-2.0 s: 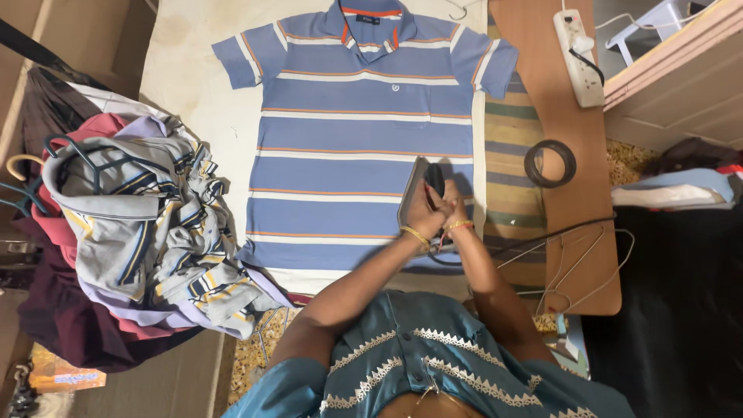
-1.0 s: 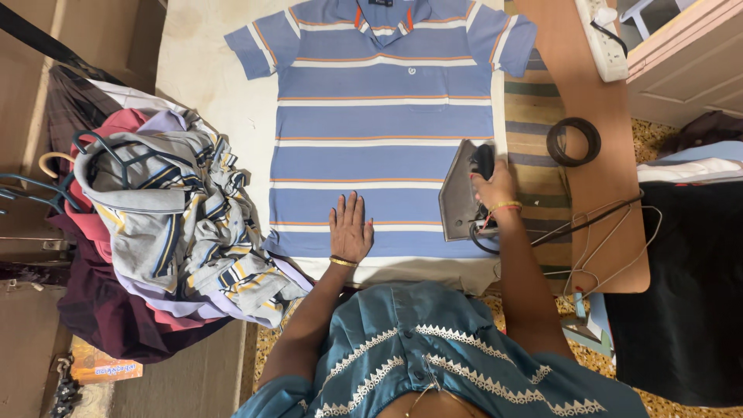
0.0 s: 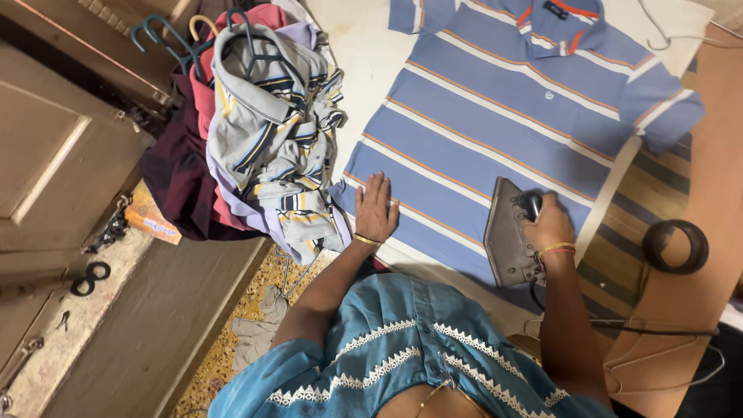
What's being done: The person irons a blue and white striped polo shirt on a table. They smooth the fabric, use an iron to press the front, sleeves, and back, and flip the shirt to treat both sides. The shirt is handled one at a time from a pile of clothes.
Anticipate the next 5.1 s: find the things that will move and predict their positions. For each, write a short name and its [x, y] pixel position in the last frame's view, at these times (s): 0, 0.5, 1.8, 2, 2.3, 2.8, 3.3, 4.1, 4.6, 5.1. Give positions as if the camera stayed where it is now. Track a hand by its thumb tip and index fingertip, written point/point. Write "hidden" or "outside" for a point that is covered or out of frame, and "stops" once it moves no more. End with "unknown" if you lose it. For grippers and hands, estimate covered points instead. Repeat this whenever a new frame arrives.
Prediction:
grey electric iron with black handle: [518, 230] [484, 220] [424, 211] [417, 205] [410, 187] [411, 192] [412, 160] [417, 160] [430, 139] [429, 114]
left hand: [396, 205]/[385, 180] [379, 197]/[363, 176] [351, 189]/[333, 172] [341, 191]/[327, 174] [344, 190]/[330, 173] [346, 190]/[331, 174] [359, 191]/[336, 175] [381, 175]/[362, 157] [390, 177]/[368, 156] [390, 176]/[369, 156]
right hand: [524, 222]/[543, 205] [483, 215]/[482, 192] [411, 212]/[406, 194] [404, 202]/[399, 185] [396, 183]/[394, 165] [396, 190]/[396, 174] [401, 153]/[402, 137] [404, 150]/[408, 132] [411, 126]/[423, 111] [410, 100]/[423, 81]

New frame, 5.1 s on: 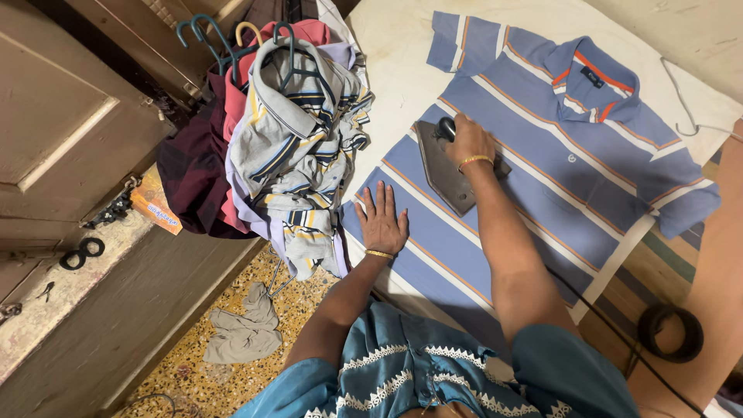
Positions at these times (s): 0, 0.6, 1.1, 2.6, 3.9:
grey electric iron with black handle: [456, 161] [465, 153] [499, 164] [490, 166] [565, 183]
left hand: [404, 212]/[387, 187] [426, 212]/[419, 183] [428, 214]/[421, 186] [429, 213]/[422, 185] [437, 229]/[442, 202]
right hand: [441, 144]/[458, 128] [457, 137]/[469, 120] [495, 149]/[503, 132] [491, 153]/[500, 138] [573, 170]/[585, 155]

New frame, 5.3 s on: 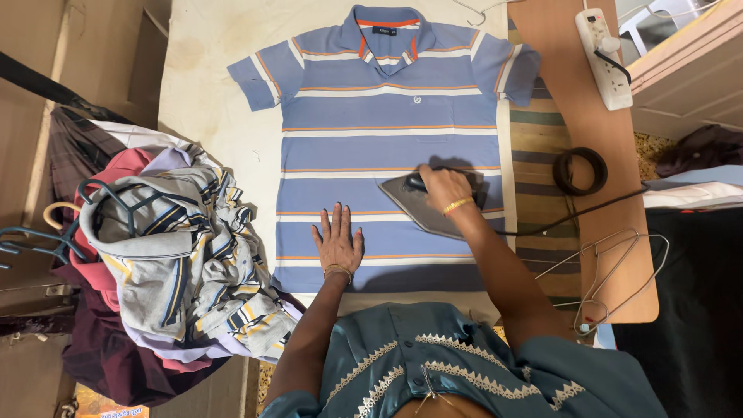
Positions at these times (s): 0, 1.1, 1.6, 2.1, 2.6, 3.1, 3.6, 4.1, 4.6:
grey electric iron with black handle: [434, 200] [472, 116] [470, 128] [469, 168] [455, 192] [453, 208] [454, 248] [457, 233] [450, 275]
left hand: [359, 231]/[345, 208] [393, 223]/[378, 199] [395, 221]/[379, 197] [395, 224]/[379, 199] [390, 224]/[375, 202] [376, 241]/[361, 216] [370, 249]/[353, 223] [367, 249]/[352, 224] [323, 251]/[305, 228]
right hand: [427, 194]/[425, 175] [466, 100]/[475, 87] [468, 113]/[473, 97] [467, 159]/[467, 145] [449, 191]/[446, 175] [448, 205]/[448, 186] [457, 253]/[447, 238] [454, 236]/[451, 217] [451, 288]/[444, 272]

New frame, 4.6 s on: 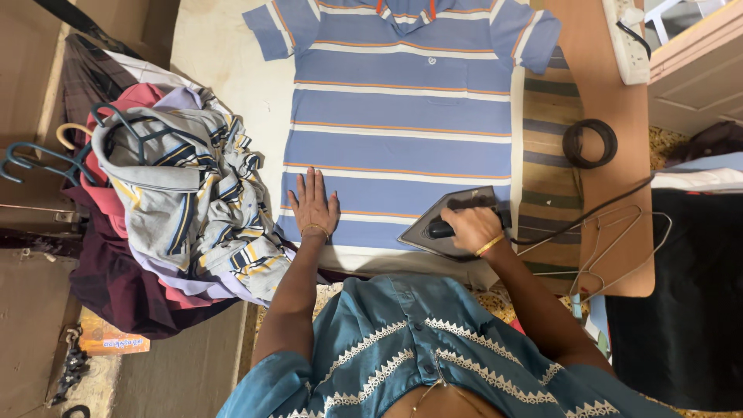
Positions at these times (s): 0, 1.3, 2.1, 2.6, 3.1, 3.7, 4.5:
grey electric iron with black handle: [455, 224] [391, 156] [480, 193] [534, 166] [560, 175] [568, 165] [568, 165]
blue and white striped polo shirt: [401, 116] [401, 116] [401, 116] [401, 116] [401, 116] [410, 112] [409, 87]
left hand: [333, 196]/[317, 171] [324, 192]/[310, 173] [405, 187]/[401, 160] [415, 191]/[414, 165] [403, 184]/[398, 159] [311, 200]/[287, 181] [291, 130]/[290, 116]
right hand: [455, 235]/[450, 219] [388, 148]/[384, 136] [471, 190]/[478, 176] [525, 152]/[550, 146] [556, 158]/[580, 154] [462, 251]/[466, 224] [508, 142]/[501, 126]

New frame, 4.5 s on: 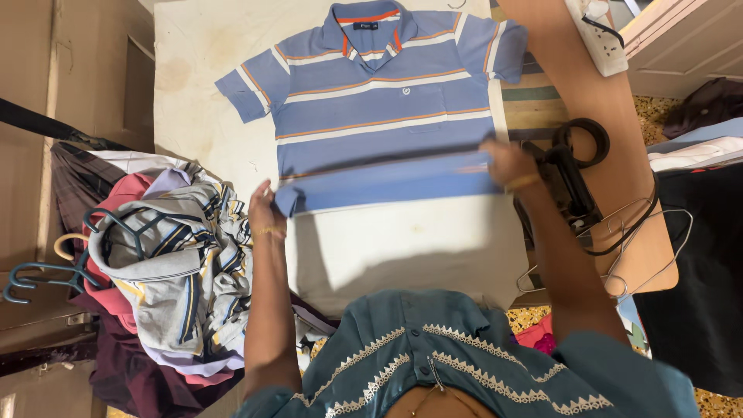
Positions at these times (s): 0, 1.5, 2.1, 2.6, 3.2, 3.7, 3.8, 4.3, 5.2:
grey electric iron with black handle: [560, 186] [560, 186] [560, 186] [560, 186] [560, 186] [560, 186] [560, 186] [559, 192] [576, 194]
blue and white striped polo shirt: [383, 122] [372, 177] [367, 190] [368, 185] [369, 182] [372, 177] [372, 176] [376, 179] [367, 180]
left hand: [272, 193]/[268, 179] [269, 259]/[282, 253] [406, 243]/[412, 216] [421, 240]/[421, 213] [422, 236]/[422, 210] [421, 232]/[421, 208] [424, 226]/[428, 206] [499, 190]/[510, 170] [515, 172]/[514, 167]
right hand: [493, 165]/[482, 150] [475, 252]/[468, 245] [484, 191]/[481, 187] [494, 157]/[492, 151] [514, 121]/[506, 109] [534, 108]/[534, 104] [537, 112]/[541, 110] [560, 181]/[581, 173] [576, 180]/[599, 174]

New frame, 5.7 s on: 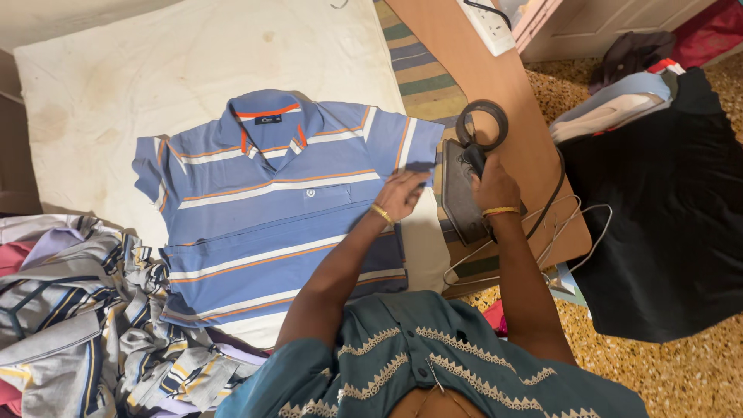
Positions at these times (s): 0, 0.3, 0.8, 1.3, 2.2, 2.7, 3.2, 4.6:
grey electric iron with black handle: [471, 189] [468, 190] [444, 202] [382, 189] [345, 167] [371, 139] [357, 160] [358, 127]
left hand: [414, 193]/[425, 174] [345, 213]/[332, 190] [327, 224]/[308, 201] [317, 224]/[291, 204] [302, 227]/[281, 213] [310, 224]/[287, 210] [310, 225]/[287, 210] [286, 209]/[269, 197]
right hand: [473, 177]/[490, 166] [468, 182]/[487, 169] [448, 198]/[457, 181] [382, 186]/[374, 165] [344, 162]/[332, 147] [374, 129]/[370, 116] [361, 155]/[349, 139] [358, 121]/[351, 104]

